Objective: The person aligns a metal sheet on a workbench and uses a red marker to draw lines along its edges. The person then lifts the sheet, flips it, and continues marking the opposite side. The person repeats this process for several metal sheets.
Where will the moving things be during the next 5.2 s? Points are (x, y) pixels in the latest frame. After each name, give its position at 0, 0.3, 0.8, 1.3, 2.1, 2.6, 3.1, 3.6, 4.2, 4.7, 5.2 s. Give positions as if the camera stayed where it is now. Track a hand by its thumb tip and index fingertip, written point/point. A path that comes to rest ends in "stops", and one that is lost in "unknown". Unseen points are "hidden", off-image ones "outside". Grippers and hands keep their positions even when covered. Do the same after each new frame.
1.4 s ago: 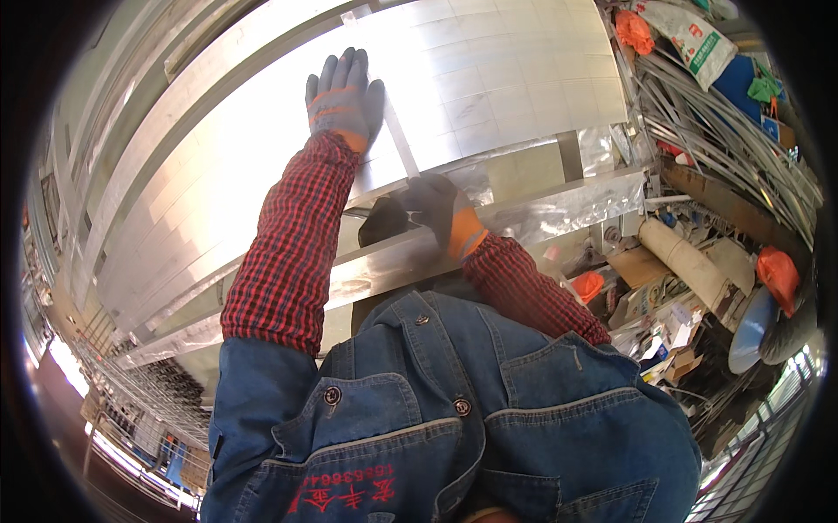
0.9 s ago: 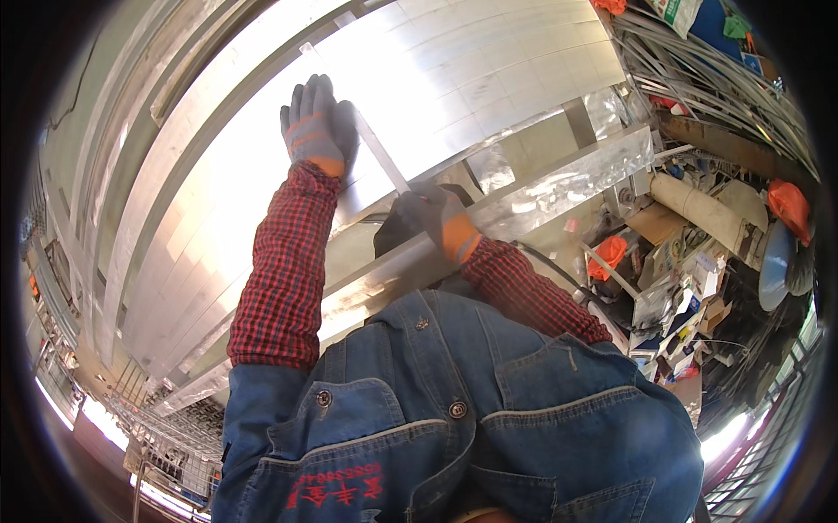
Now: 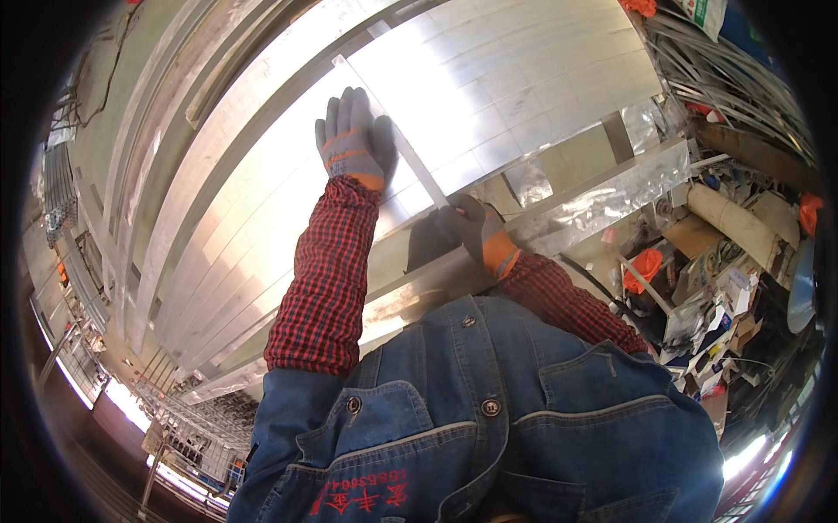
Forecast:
red-tipped marker pen: hidden hidden hidden hidden hidden hidden (481, 211) (385, 71) (391, 102) (449, 183) (440, 226)
right hand: (445, 211)/(441, 215) (443, 212)/(441, 217) (443, 211)/(439, 212) (444, 211)/(440, 214) (445, 212)/(440, 216) (446, 210)/(443, 212) (465, 216)/(460, 210) (392, 77)/(386, 69) (401, 109)/(399, 104) (459, 184)/(451, 177) (463, 217)/(457, 216)

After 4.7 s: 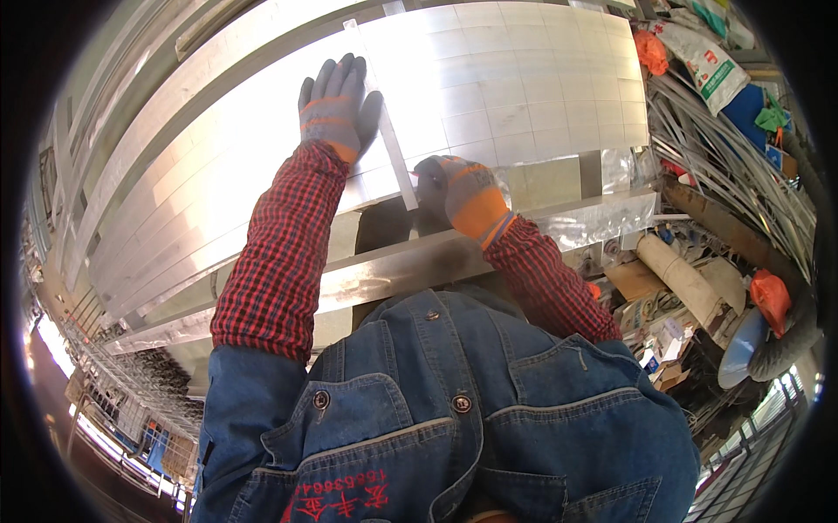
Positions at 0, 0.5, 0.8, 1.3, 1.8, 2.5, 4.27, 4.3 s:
narrow metal straightedge strip: (384, 115) (381, 116) (378, 111) (342, 126) stops
red-tipped marker pen: (418, 175) (397, 216) (395, 216) (391, 216) (387, 216) (387, 217) (400, 215) (403, 215)
left hand: (371, 94)/(357, 59) (370, 94)/(355, 59) (370, 92)/(357, 58) (330, 104)/(317, 71) (331, 108)/(316, 75) stops
right hand: (428, 179)/(421, 170) (422, 212)/(416, 210) (401, 207)/(393, 203) (372, 206)/(367, 207) (373, 209)/(368, 206) (370, 209)/(369, 205) (388, 210)/(384, 206) (392, 211)/(388, 206)

